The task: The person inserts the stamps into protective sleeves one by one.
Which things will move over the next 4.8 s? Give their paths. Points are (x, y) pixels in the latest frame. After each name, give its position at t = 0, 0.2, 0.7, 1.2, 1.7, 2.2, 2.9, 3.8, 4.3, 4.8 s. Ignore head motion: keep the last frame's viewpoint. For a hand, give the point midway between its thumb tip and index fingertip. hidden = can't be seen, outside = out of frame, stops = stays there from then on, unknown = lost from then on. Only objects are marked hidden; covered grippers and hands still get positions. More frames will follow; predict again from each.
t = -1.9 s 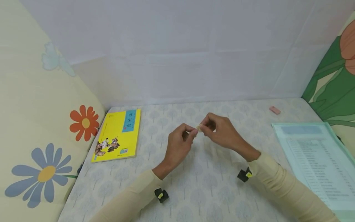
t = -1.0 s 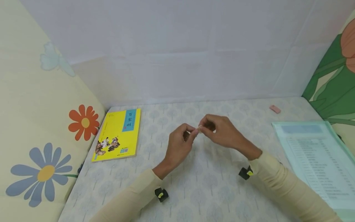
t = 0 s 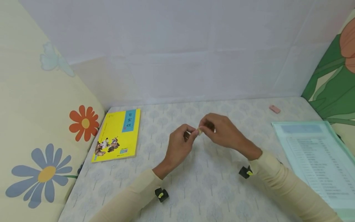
small yellow stamp: (200, 131) (200, 130) (198, 130) hidden hidden hidden (202, 133) (203, 146) stops
small clear stamp sleeve: (199, 131) (200, 131) (198, 131) hidden hidden hidden (201, 134) (203, 147) stops
left hand: (186, 131) (186, 131) (186, 131) (187, 131) (187, 132) (187, 132) (187, 134) (186, 140) (188, 142) (196, 146)
right hand: (188, 128) (189, 126) (189, 128) (189, 130) (189, 131) (189, 130) (190, 130) (192, 139) (196, 133) (213, 128)

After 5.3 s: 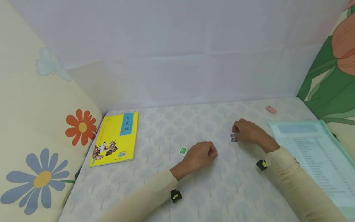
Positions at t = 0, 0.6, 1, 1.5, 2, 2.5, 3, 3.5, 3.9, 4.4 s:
dark purple stamp: (234, 138) (234, 138) (234, 138) (234, 136) (234, 135) (229, 134) (226, 132) (221, 127) (218, 125) (216, 125)
clear stamp sleeve: hidden hidden (236, 159) (231, 155) (226, 151) (221, 147) (219, 142) (211, 136) (208, 134) (205, 136)
left hand: (205, 153) (216, 151) (219, 154) (217, 154) (216, 152) (208, 146) (204, 139) (200, 135) (198, 133) (196, 134)
right hand: (221, 134) (222, 135) (222, 135) (222, 133) (221, 135) (216, 133) (212, 132) (207, 127) (206, 124) (204, 125)

